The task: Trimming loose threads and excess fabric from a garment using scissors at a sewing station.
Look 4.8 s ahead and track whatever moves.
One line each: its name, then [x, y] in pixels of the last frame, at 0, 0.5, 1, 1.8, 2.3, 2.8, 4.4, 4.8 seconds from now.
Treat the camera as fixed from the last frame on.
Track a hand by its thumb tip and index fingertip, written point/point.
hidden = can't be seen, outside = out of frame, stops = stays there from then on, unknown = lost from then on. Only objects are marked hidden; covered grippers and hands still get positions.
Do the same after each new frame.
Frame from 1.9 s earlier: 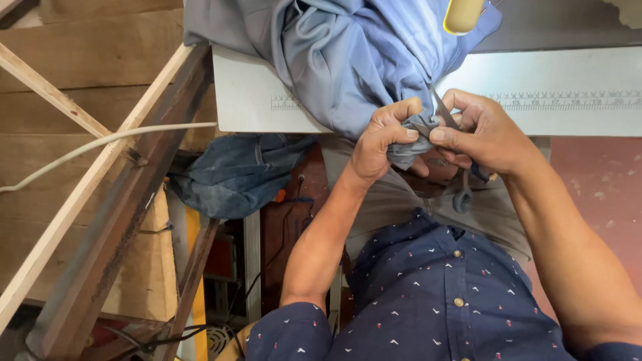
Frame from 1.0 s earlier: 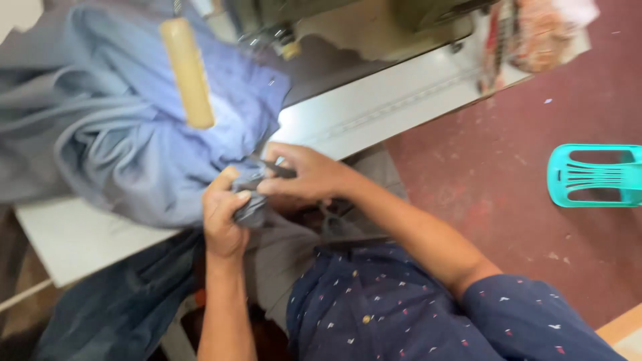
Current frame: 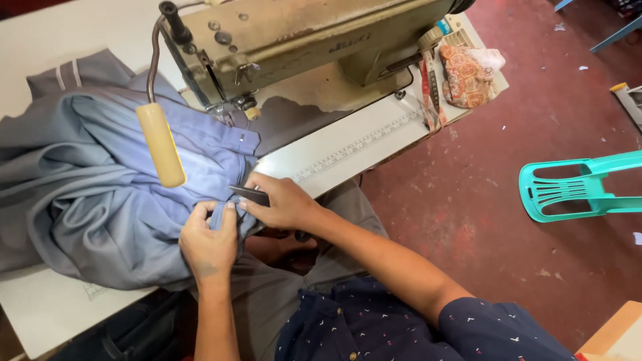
large metal scissors: [273, 205] [276, 221] [274, 217] [273, 205] [276, 205] [278, 203] [276, 208] [273, 213]
left hand: [229, 204]/[224, 207] [223, 203]/[226, 203] [222, 202]/[226, 209] [242, 191]/[220, 161] unknown
right hand: [243, 205]/[249, 197] [240, 227]/[235, 206] [237, 227]/[236, 206] [242, 209]/[237, 195] [243, 205]/[238, 192] [246, 203]/[243, 194] [245, 209]/[241, 196] [242, 214]/[235, 203]

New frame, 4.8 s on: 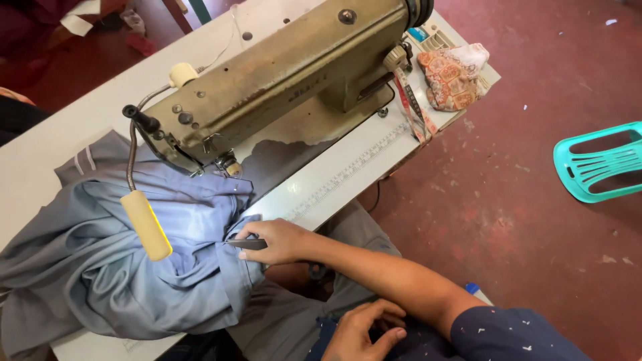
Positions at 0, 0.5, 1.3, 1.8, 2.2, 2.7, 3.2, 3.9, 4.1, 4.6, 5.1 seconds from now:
large metal scissors: [273, 249] [267, 244] [272, 257] [275, 252] [277, 252] [277, 251] [279, 253] [282, 249] [286, 254] [283, 247] [289, 243]
left hand: [400, 329]/[401, 315] outside/[496, 335] outside/[478, 327] [387, 346]/[385, 302] [384, 334]/[380, 297] [383, 325]/[381, 297] [232, 282]/[221, 276] [238, 242]/[223, 242] [236, 248]/[224, 245] [243, 248]/[233, 250] [247, 250]/[239, 239]
right hand: [243, 256]/[237, 245] [240, 254]/[235, 243] [243, 259]/[238, 246] [245, 260]/[241, 246] [247, 260]/[242, 247] [246, 261]/[242, 247] [249, 259]/[244, 243] [252, 253]/[247, 241] [256, 253]/[255, 240] [253, 243]/[259, 240] [259, 242]/[257, 238]

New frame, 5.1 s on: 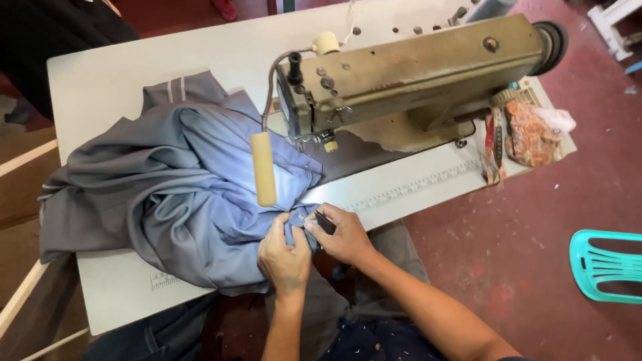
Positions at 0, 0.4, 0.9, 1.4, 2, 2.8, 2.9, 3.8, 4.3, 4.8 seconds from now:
blue-gray trousers: [191, 186] [185, 200] [236, 230] [237, 229] [191, 198] [204, 188] [203, 189] [204, 181] [221, 260] [223, 250]
large metal scissors: [335, 235] [331, 234] [330, 212] [331, 224] [325, 224] [331, 224] [329, 224] [346, 232] [326, 234] [325, 230]
left hand: [295, 228]/[291, 215] [291, 222]/[287, 209] [293, 228]/[291, 224] [291, 216]/[292, 223] [289, 218]/[290, 223] [292, 216]/[291, 222] [292, 217]/[290, 222] [299, 222]/[297, 222] [289, 227]/[281, 233] [285, 225]/[290, 229]
right hand: [307, 224]/[306, 220] [313, 227]/[306, 212] [311, 207]/[314, 207] [311, 216]/[308, 201] [299, 214]/[299, 215] [305, 213]/[304, 215] [305, 213]/[304, 215] [319, 221]/[307, 216] [307, 228]/[312, 219] [306, 227]/[309, 220]

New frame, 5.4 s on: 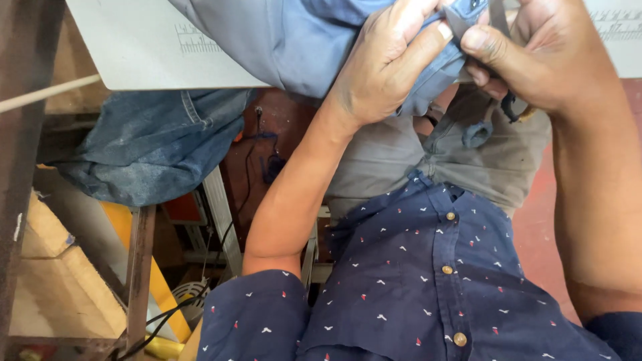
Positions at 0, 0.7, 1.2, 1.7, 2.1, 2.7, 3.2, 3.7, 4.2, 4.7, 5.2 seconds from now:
blue-gray trousers: [301, 40] [301, 32] [311, 23] [306, 27] [303, 20] [308, 28] [305, 31] [326, 19] [317, 2] [317, 9] [307, 6]
large metal scissors: [492, 58] [498, 64] [524, 51] [533, 40] [511, 75] [509, 62] [499, 66] [575, 47] [555, 35] [555, 39] outside
left hand: [443, 22]/[445, 31] [445, 38]/[450, 49] [455, 19]/[425, 37] [457, 16]/[429, 36] [453, 3]/[417, 25] [443, 41]/[436, 53] [440, 54]/[428, 62] [438, 55]/[429, 71] [439, 57]/[442, 53] [449, 56]/[437, 67] [414, 67]/[412, 60]
right hand: [464, 31]/[474, 36] [463, 40]/[469, 23] [484, 6]/outside outside/[530, 2] [504, 39]/[517, 45] [471, 36]/[502, 29] [462, 47]/[488, 38] outside [498, 2]/[510, 17] [497, 0]/[509, 19] outside

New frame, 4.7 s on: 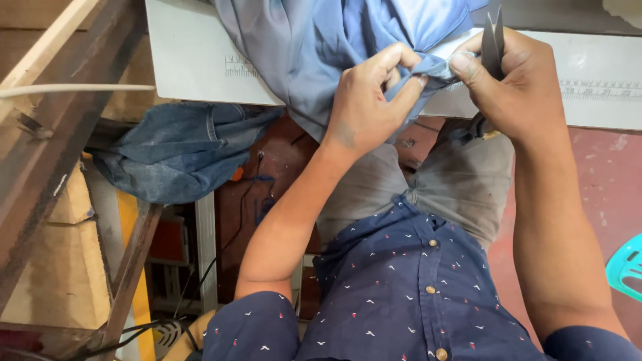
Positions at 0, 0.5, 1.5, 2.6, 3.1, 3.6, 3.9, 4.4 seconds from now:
blue-gray trousers: [336, 45] [334, 35] [343, 29] [346, 44] [343, 25] [339, 18] [343, 37] [349, 46]
large metal scissors: [490, 76] [528, 52] [573, 33] stops
left hand: [422, 76]/[414, 83] [399, 80]/[397, 72] [385, 96]/[394, 80] [380, 82]/[374, 58] [375, 90]/[387, 55] [398, 102]/[372, 62] [388, 99]/[386, 96] [390, 96]/[389, 99]
right hand: [452, 52]/[461, 66] [485, 47]/[511, 15] [425, 80]/[436, 60] [403, 107]/[400, 77] [403, 97]/[406, 83] [414, 85]/[416, 78] [413, 81]/[414, 78] [409, 84]/[411, 81]

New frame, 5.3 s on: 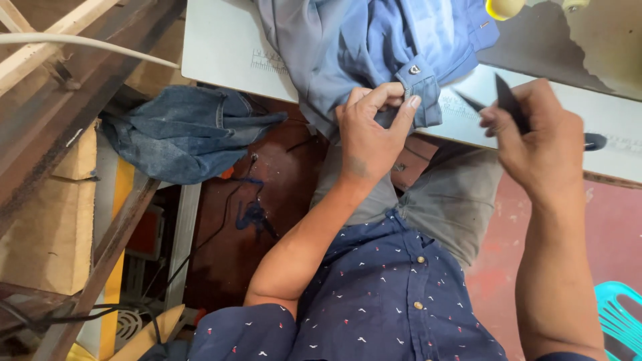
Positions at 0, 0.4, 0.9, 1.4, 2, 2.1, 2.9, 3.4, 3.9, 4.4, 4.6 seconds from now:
blue-gray trousers: [371, 50] [373, 54] [372, 57] stops
large metal scissors: [522, 122] [483, 129] [482, 131] [479, 134] [477, 135] [477, 138] [487, 142] [484, 142] [485, 141] [479, 139] [477, 140]
left hand: [416, 102]/[410, 103] [422, 113]/[420, 103] [422, 116]/[422, 107] [419, 118]/[421, 112] [416, 119]/[420, 114] [414, 119]/[418, 113] [420, 120]/[422, 120] [428, 122]/[426, 120] [426, 124]/[426, 123] stops
right hand: [493, 111]/[506, 112] [455, 119]/[475, 124] [454, 119]/[474, 125] [452, 123]/[472, 130] [450, 120]/[469, 130] [454, 120]/[471, 130] [460, 127]/[481, 138] [457, 129]/[480, 141] [457, 129]/[480, 140] [452, 126]/[472, 138] [451, 128]/[472, 140]

